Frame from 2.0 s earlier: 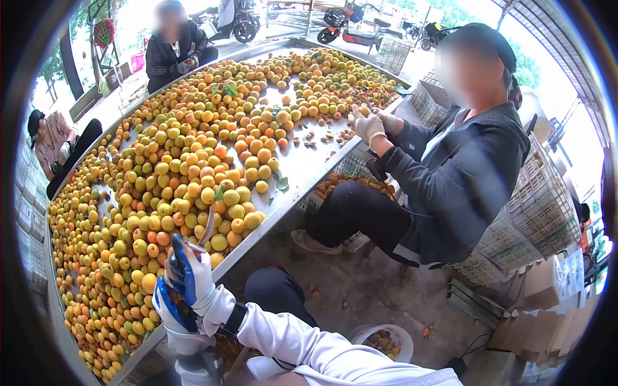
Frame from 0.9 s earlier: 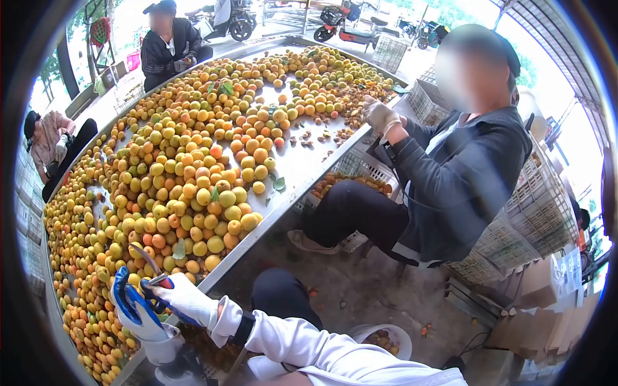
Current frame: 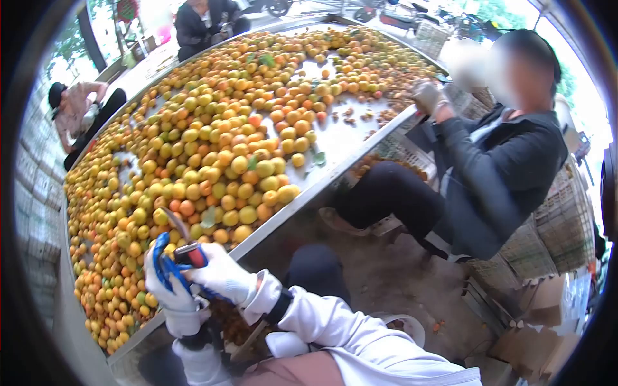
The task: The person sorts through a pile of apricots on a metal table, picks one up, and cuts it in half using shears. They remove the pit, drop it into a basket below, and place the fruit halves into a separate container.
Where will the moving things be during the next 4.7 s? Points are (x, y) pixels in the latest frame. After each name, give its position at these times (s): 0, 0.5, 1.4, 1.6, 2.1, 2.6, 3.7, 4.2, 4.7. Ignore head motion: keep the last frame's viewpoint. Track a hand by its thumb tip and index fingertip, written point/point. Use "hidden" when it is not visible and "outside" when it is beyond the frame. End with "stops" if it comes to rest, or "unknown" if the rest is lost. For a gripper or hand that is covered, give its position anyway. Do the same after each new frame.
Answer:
curved knife with red and black handle: (187, 246) (190, 244) (180, 298) (190, 295) (190, 279) (198, 259) (193, 287) (190, 293) (198, 280)
yellow-orange apricot: (156, 272) (150, 278) (172, 285) (181, 288) (169, 329) outside hidden hidden hidden
large orange apricot: hidden hidden (166, 258) (166, 258) (166, 258) (166, 258) (155, 274) (153, 291) (168, 278)
left hand: (163, 258)/(160, 239) (131, 275)/(143, 261) (152, 280)/(173, 271) (163, 282)/(184, 282) (150, 316)/(169, 314) unknown
right hand: (180, 274)/(175, 262) (189, 261)/(187, 248) (184, 300)/(167, 290) (196, 297)/(185, 289) (191, 288)/(185, 283) (194, 273)/(198, 265) (194, 298)/(195, 293) (194, 305)/(190, 300) (197, 292)/(195, 289)

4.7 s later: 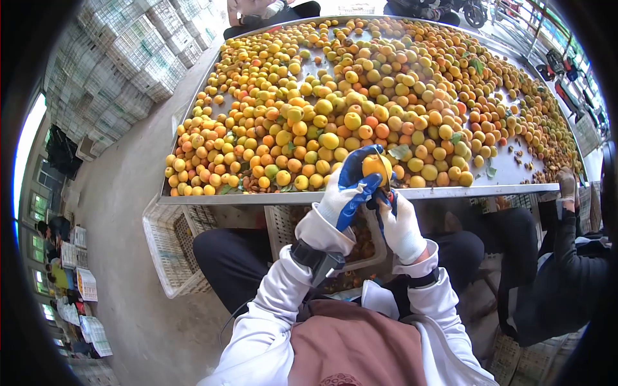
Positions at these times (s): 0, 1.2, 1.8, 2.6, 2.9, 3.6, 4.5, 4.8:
curved knife with red and black handle: (389, 190) (389, 193) (387, 200) (392, 194) (405, 173) (465, 184) (462, 184) (456, 185)
large orange apricot: (377, 169) (379, 173) (391, 178) (376, 169) (366, 178) (394, 198) (404, 193) (407, 186)
left hand: (374, 173)/(377, 152) (384, 180)/(383, 159) (387, 168)/(393, 171) (350, 158)/(367, 166) (347, 150)/(365, 158) (391, 187)/(396, 193) (387, 176)/(393, 186) (386, 179)/(388, 183)
right hand: (380, 199)/(376, 195) (378, 203)/(371, 204) (378, 205)/(373, 203) (382, 200)/(373, 204) (392, 173)/(387, 171) (455, 172)/(437, 175) (455, 168)/(445, 183) (447, 172)/(434, 190)

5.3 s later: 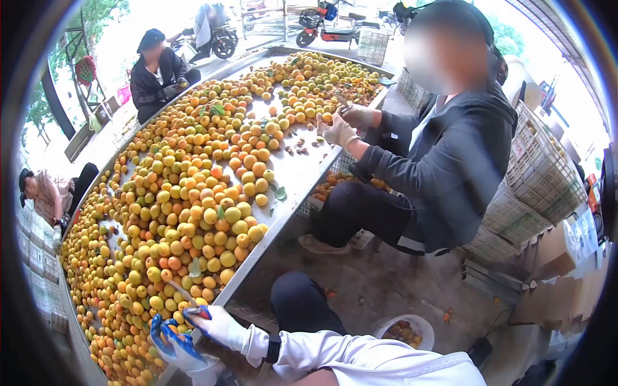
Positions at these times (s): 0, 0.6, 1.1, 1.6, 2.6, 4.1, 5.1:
curved knife with red and black handle: (195, 306) (194, 322) (197, 323) (194, 318) (211, 348) (211, 313) (213, 311)
large orange apricot: (180, 329) (183, 327) (187, 323) (182, 317) (172, 364) hidden hidden
left hand: (170, 329)/(161, 320) (179, 324)/(175, 319) (186, 325)/(174, 321) (187, 315)/(180, 312) (154, 363)/(162, 349) unknown
right hand: (187, 316)/(187, 317) (188, 338)/(188, 337) (190, 337)/(191, 334) (191, 330)/(186, 323) (213, 361)/(210, 358) (206, 324)/(208, 326) (212, 323)/(209, 321)

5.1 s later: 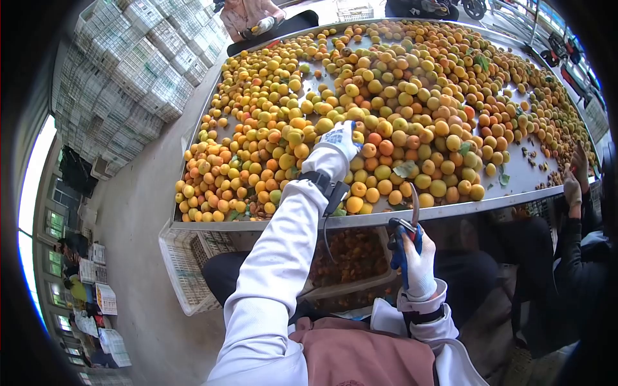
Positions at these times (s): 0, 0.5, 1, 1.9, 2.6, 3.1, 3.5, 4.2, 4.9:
curved knife with red and black handle: (412, 224) (388, 232) (371, 246) (380, 241) (381, 248) (382, 252) (375, 256) (358, 204) (347, 194)
yellow apricot: (356, 138) (342, 188) (345, 214) (361, 219) (368, 233) (368, 236) (365, 227) (344, 184) (339, 179)
left hand: (360, 143)/(352, 124) (328, 193)/(341, 171) (350, 232)/(344, 190) (358, 236)/(344, 190) (369, 252)/(365, 220) (376, 252)/(371, 230) (375, 241)/(366, 218) (343, 185)/(350, 178) (335, 174)/(341, 176)
right hand: (402, 233)/(395, 227) (379, 244)/(379, 238) (363, 255)/(363, 251) (370, 253)/(369, 248) (369, 259)/(365, 246) (368, 262)/(367, 248) (362, 258)/(355, 261) (351, 215)/(357, 211) (338, 203)/(332, 207)

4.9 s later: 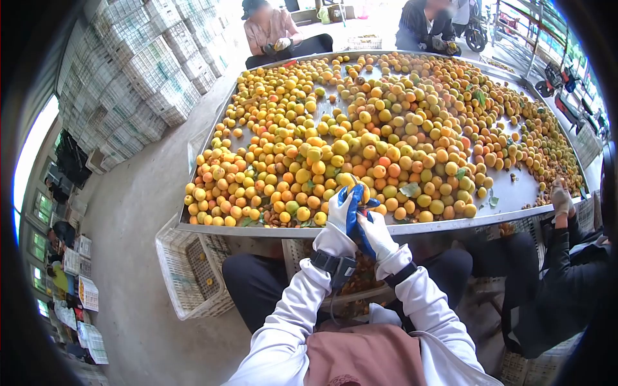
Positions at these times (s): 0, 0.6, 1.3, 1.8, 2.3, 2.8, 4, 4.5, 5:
curved knife with red and black handle: (363, 207) (387, 195) (430, 199) (407, 211) (432, 203) (417, 217) (428, 217) (452, 211) (457, 218)
yellow apricot: (359, 192) (341, 187) (375, 223) (376, 217) (378, 226) (382, 217) (380, 224) (390, 223) (389, 227)
left hand: (358, 187)/(361, 189) (335, 182)/(348, 181) (366, 208)/(380, 214) (367, 216)/(372, 214) (368, 212)/(377, 215) (371, 213)/(378, 211) (368, 211)/(378, 215) (382, 216)/(389, 219) (378, 220)/(392, 214)
right hand: (355, 213)/(349, 217) (380, 192)/(373, 202) (417, 188)/(407, 203) (393, 201)/(386, 202) (419, 193)/(408, 203) (410, 206)/(400, 202) (407, 208)/(402, 216) (436, 200)/(426, 207) (445, 205)/(435, 212)

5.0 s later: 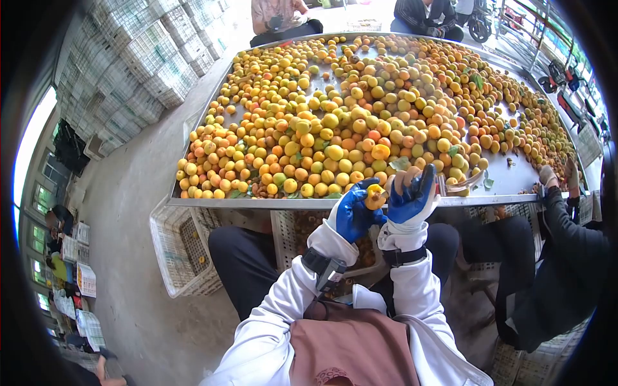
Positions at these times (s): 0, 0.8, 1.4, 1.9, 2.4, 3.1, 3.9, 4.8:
curved knife with red and black handle: (445, 187) (433, 195) (440, 181) (430, 178) (401, 189) (387, 175) (398, 202) (407, 203)
yellow apricot: (375, 197) (384, 194) (380, 196) (370, 201) (365, 194) (356, 182) hidden hidden
apricot half: (380, 152) (380, 152) (380, 152) (380, 152) (380, 152) (380, 152) (385, 141) (370, 139)
left hand: (362, 189)/(377, 184) (380, 191)/(383, 184) (371, 183)/(379, 184) (358, 183)/(370, 185) (372, 199)/(366, 191) (344, 164)/(358, 168) (380, 153)/(388, 145) (374, 155)/(378, 148)
right hand: (432, 173)/(421, 180) (422, 185)/(408, 174) (429, 166)/(417, 178) (414, 165)/(405, 182) (378, 179)/(375, 178) (375, 175)/(377, 175) (383, 200)/(381, 206) (393, 202)/(384, 199)

